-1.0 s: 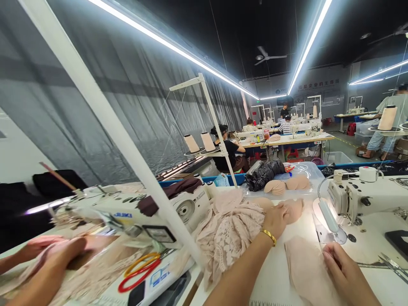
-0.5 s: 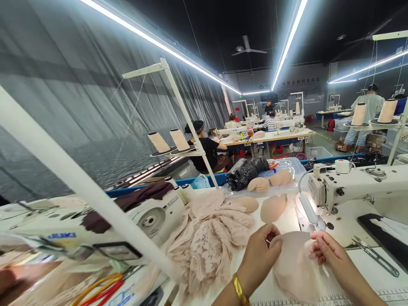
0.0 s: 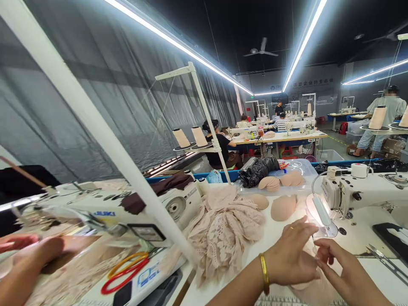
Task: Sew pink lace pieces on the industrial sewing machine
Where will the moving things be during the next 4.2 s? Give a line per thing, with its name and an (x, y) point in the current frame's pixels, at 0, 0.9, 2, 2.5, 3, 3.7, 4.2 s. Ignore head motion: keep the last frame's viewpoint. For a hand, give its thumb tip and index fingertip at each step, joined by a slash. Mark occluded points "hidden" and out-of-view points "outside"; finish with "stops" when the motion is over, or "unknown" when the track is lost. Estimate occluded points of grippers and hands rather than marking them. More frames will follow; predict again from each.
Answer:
pink lace and mesh piece: (312, 276) (316, 264) (297, 233) (296, 227) (302, 229) stops
left hand: (319, 280)/(319, 233) (306, 272)/(291, 265) (305, 248)/(303, 250) (316, 247)/(310, 247) (320, 245)/(312, 247) (321, 244)/(319, 245) (323, 246)/(322, 244)
right hand: (319, 257)/(315, 247) (330, 239)/(325, 231) (320, 249)/(321, 262) (325, 246)/(324, 256) (330, 249)/(321, 248) (340, 253)/(332, 260) (337, 245)/(329, 250)

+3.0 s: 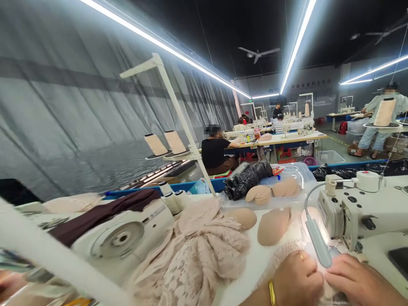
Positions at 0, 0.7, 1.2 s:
left hand: (323, 281)/(311, 285) (324, 284)/(322, 286) (327, 286)/(325, 282)
right hand: (336, 289)/(323, 286) (351, 297)/outside (346, 285)/(335, 291)

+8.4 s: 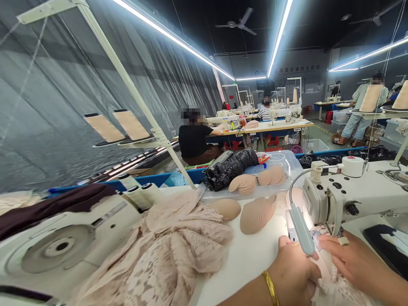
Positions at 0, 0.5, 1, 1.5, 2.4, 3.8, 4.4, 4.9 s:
pink lace and mesh piece: (328, 276) (323, 275) (321, 269) (319, 265) (311, 252) (316, 256) (319, 259) (320, 259)
right hand: (336, 251)/(319, 247) (333, 261)/(337, 278) (336, 249)/(323, 245) (335, 245)/(324, 243) (334, 253)/(331, 254) (323, 261)/(313, 235) (329, 244)/(320, 231) (329, 247)/(326, 247)

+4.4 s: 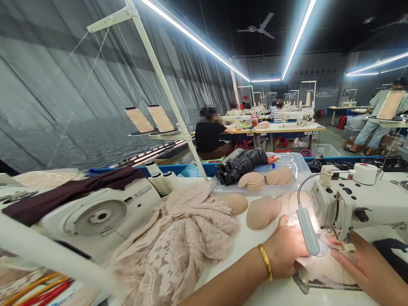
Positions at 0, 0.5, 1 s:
left hand: (300, 260)/(302, 259) (302, 262)/(304, 261) (307, 270)/(306, 264)
right hand: (333, 250)/(325, 236) (333, 253)/(330, 253) (334, 259)/(327, 258)

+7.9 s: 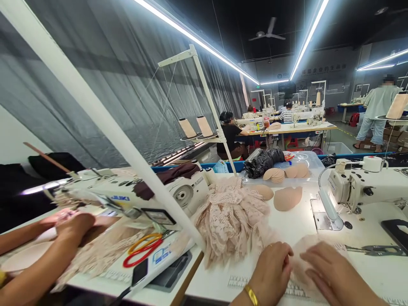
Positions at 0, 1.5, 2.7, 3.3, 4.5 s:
pink lace and mesh piece: (305, 262) (303, 236) (307, 238) (318, 232) (329, 236)
left hand: (284, 270)/(292, 260) (290, 223)/(286, 209) (309, 247)/(308, 244) (320, 237)/(318, 241) unknown
right hand: (308, 268)/(296, 259) (319, 216)/(314, 230) (327, 237)/(318, 242) (343, 239)/(333, 244) (342, 235)/(332, 237)

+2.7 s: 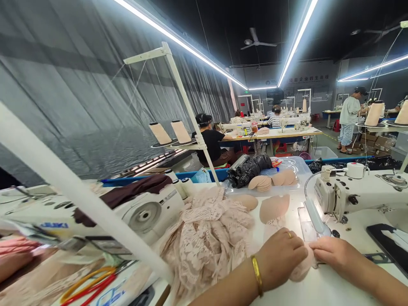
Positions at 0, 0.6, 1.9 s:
pink lace and mesh piece: (296, 255) (307, 246) (319, 248)
left hand: (298, 266)/(297, 263) (310, 252)/(307, 257) unknown
right hand: (317, 252)/(308, 258) (333, 251)/(323, 258) (332, 247)/(322, 249)

